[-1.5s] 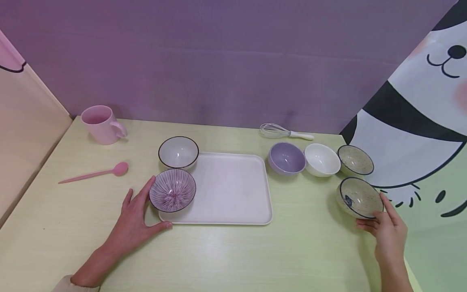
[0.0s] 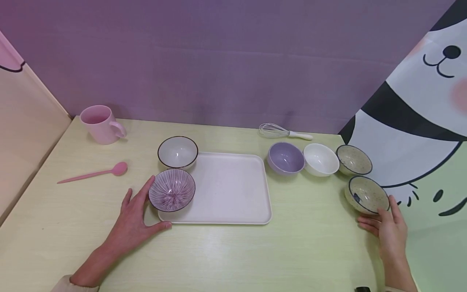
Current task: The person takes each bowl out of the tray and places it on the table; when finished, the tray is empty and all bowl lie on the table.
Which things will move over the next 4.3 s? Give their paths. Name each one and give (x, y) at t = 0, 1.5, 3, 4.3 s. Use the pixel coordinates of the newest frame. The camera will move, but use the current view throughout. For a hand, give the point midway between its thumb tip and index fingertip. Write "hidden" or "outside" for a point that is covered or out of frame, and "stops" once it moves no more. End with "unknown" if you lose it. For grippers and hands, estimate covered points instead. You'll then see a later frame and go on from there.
right hand: (390, 199) (386, 199) (302, 185) (234, 189)

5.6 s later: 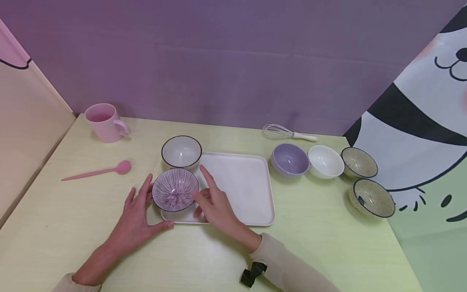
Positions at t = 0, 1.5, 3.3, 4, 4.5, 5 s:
purple striped bowl: (175, 191) (195, 190) (260, 197) (283, 201) (301, 204) (318, 204)
right hand: (207, 177) (222, 178) (286, 190) (308, 195) (325, 200) (341, 203)

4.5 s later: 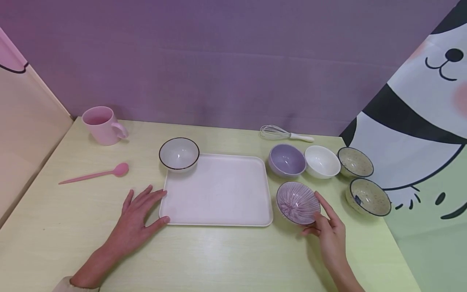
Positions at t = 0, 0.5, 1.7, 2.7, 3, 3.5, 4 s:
purple striped bowl: (298, 204) (315, 203) (332, 201) stops
right hand: (322, 199) (338, 202) (353, 202) (353, 202) (354, 202) (334, 197) (307, 190)

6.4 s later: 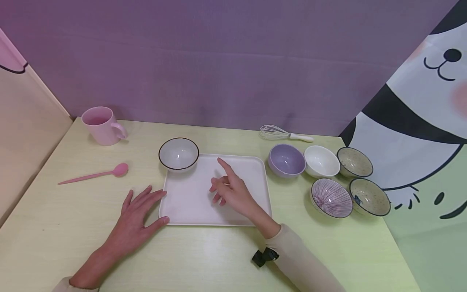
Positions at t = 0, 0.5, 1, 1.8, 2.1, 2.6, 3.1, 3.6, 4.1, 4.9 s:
white bowl with brown rim: (179, 155) (179, 155) (179, 155) (179, 155) (179, 155) (179, 156) (183, 156) (196, 161) (215, 166) (248, 182)
right hand: (224, 167) (217, 161) (212, 153) (206, 152) (205, 151) (206, 153) (210, 153) (224, 158) (242, 164) (274, 180)

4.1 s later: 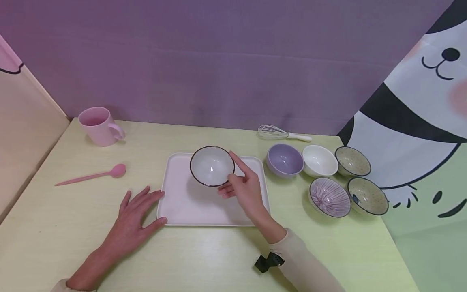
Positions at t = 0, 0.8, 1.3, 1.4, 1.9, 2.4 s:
white bowl with brown rim: (212, 166) (246, 181) (267, 190) (271, 191) (287, 196) (291, 198)
right hand: (239, 164) (273, 180) (292, 189) (295, 190) (310, 196) (314, 198)

